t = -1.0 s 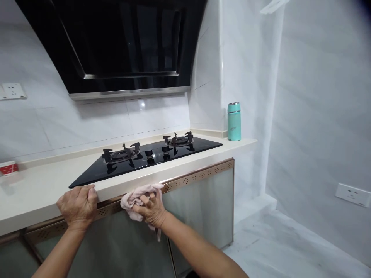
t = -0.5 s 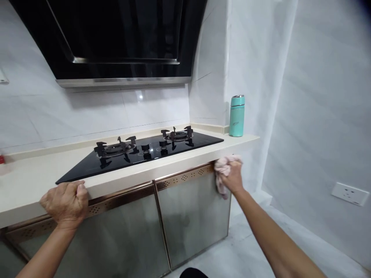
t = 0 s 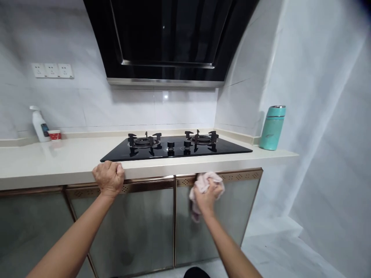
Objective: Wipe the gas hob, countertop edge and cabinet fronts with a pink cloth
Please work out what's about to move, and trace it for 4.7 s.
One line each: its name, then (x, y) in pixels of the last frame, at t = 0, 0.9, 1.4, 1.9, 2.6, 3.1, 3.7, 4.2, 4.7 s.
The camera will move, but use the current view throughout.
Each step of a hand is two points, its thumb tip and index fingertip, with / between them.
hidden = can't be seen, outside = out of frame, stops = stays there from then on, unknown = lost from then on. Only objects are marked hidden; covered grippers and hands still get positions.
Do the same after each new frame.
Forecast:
pink cloth: (205, 190) (218, 183) (130, 201) (174, 196) (150, 239) (146, 242) (164, 197) (119, 204) (102, 207)
left hand: (119, 166)/(119, 167) (122, 168)/(123, 170) (122, 168)/(123, 169) (123, 168)/(124, 169) (130, 200)/(124, 186) (148, 222)/(147, 220) (163, 196)/(167, 191) (119, 201)/(124, 193) (116, 201)/(110, 190)
right hand: (195, 187)/(207, 179) (204, 184)/(211, 178) (123, 208)/(116, 202) (172, 195)/(175, 183) (162, 214)/(157, 215) (146, 246)/(143, 226) (170, 213)/(169, 209) (187, 163)/(185, 159) (187, 167)/(186, 165)

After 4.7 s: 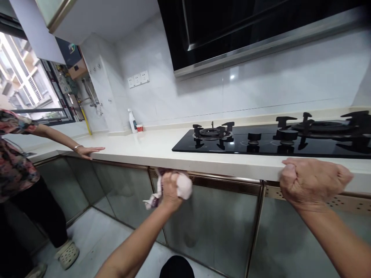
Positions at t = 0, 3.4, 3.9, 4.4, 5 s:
pink cloth: (173, 188) hidden hidden hidden (288, 234)

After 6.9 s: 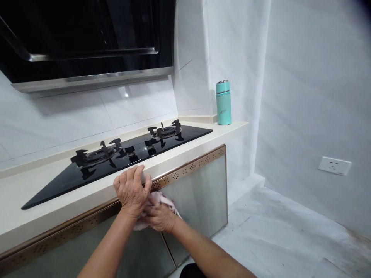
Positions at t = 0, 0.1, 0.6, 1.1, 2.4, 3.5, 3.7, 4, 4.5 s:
pink cloth: (159, 207) (165, 200) (207, 194) (157, 235) hidden hidden (133, 184) (58, 225) (143, 180)
left hand: (147, 174)/(142, 167) (147, 174)/(143, 166) (152, 175)/(146, 167) (151, 177)/(147, 166) (74, 203)/(72, 204) (28, 227)/(40, 221) (29, 226)/(39, 222) (34, 226)/(35, 224) (23, 230)/(36, 221)
right hand: (147, 223)/(142, 221) (158, 211)/(154, 207) (203, 187)/(207, 185) (158, 221)/(158, 225) unknown

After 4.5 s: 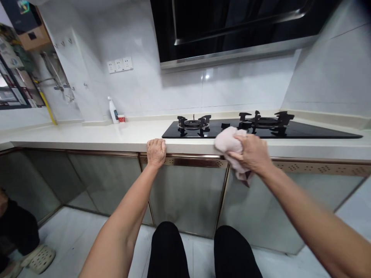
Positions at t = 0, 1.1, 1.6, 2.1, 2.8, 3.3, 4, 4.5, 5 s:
pink cloth: (234, 149) (203, 148) (314, 150) (268, 148) (209, 147) (217, 151) (228, 153) (200, 152) (135, 151)
left hand: (163, 143)/(165, 143) (184, 142)/(185, 142) (188, 142)/(188, 142) (188, 141)/(188, 142) (190, 144)/(189, 141) (214, 141)/(214, 129) (229, 153)/(231, 135) (198, 153)/(197, 137) (136, 153)/(133, 136)
right hand: (228, 151)/(234, 138) (200, 154)/(202, 136) (307, 147)/(322, 131) (265, 137)/(269, 138) (200, 145)/(207, 135) (207, 146)/(205, 129) (252, 143)/(250, 142) (255, 145)/(251, 142) (252, 145)/(250, 143)

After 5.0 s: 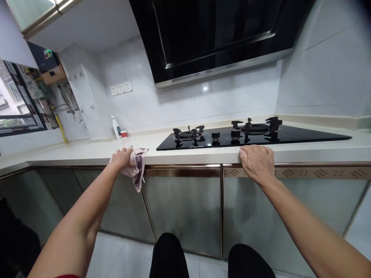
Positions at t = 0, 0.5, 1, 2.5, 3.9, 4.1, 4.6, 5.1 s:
pink cloth: (133, 164) (190, 163) (221, 163) (212, 163) (221, 162) (220, 162) (218, 161) (242, 160)
left hand: (134, 166)/(131, 149) (193, 167)/(191, 150) (221, 164)/(220, 148) (213, 164)/(212, 150) (179, 152)/(177, 153) (187, 154)/(181, 149) (206, 159)/(196, 153) (196, 157)/(196, 152)
right hand: (240, 153)/(240, 150) (238, 152)/(241, 150) (245, 155)/(242, 150) (242, 152)/(242, 151) (234, 153)/(238, 149) (234, 152)/(238, 149) (218, 148)/(220, 138) (222, 149)/(222, 146)

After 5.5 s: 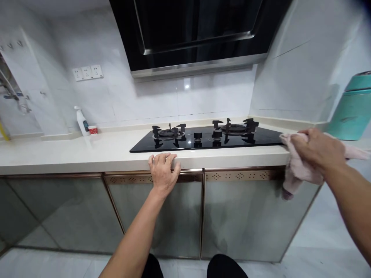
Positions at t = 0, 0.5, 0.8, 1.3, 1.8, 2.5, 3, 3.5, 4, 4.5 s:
pink cloth: (307, 161) (234, 159) (200, 160) (261, 160) (296, 164) (194, 162) (268, 159) (287, 162) (201, 164) (197, 165)
right hand: (289, 134)/(292, 137) (202, 144)/(206, 148) (173, 148)/(174, 149) (249, 138)/(246, 142) (284, 137)/(289, 140) (170, 156)/(173, 152) (257, 148)/(254, 142) (276, 138)/(271, 142) (180, 152)/(183, 152) (174, 149)/(179, 151)

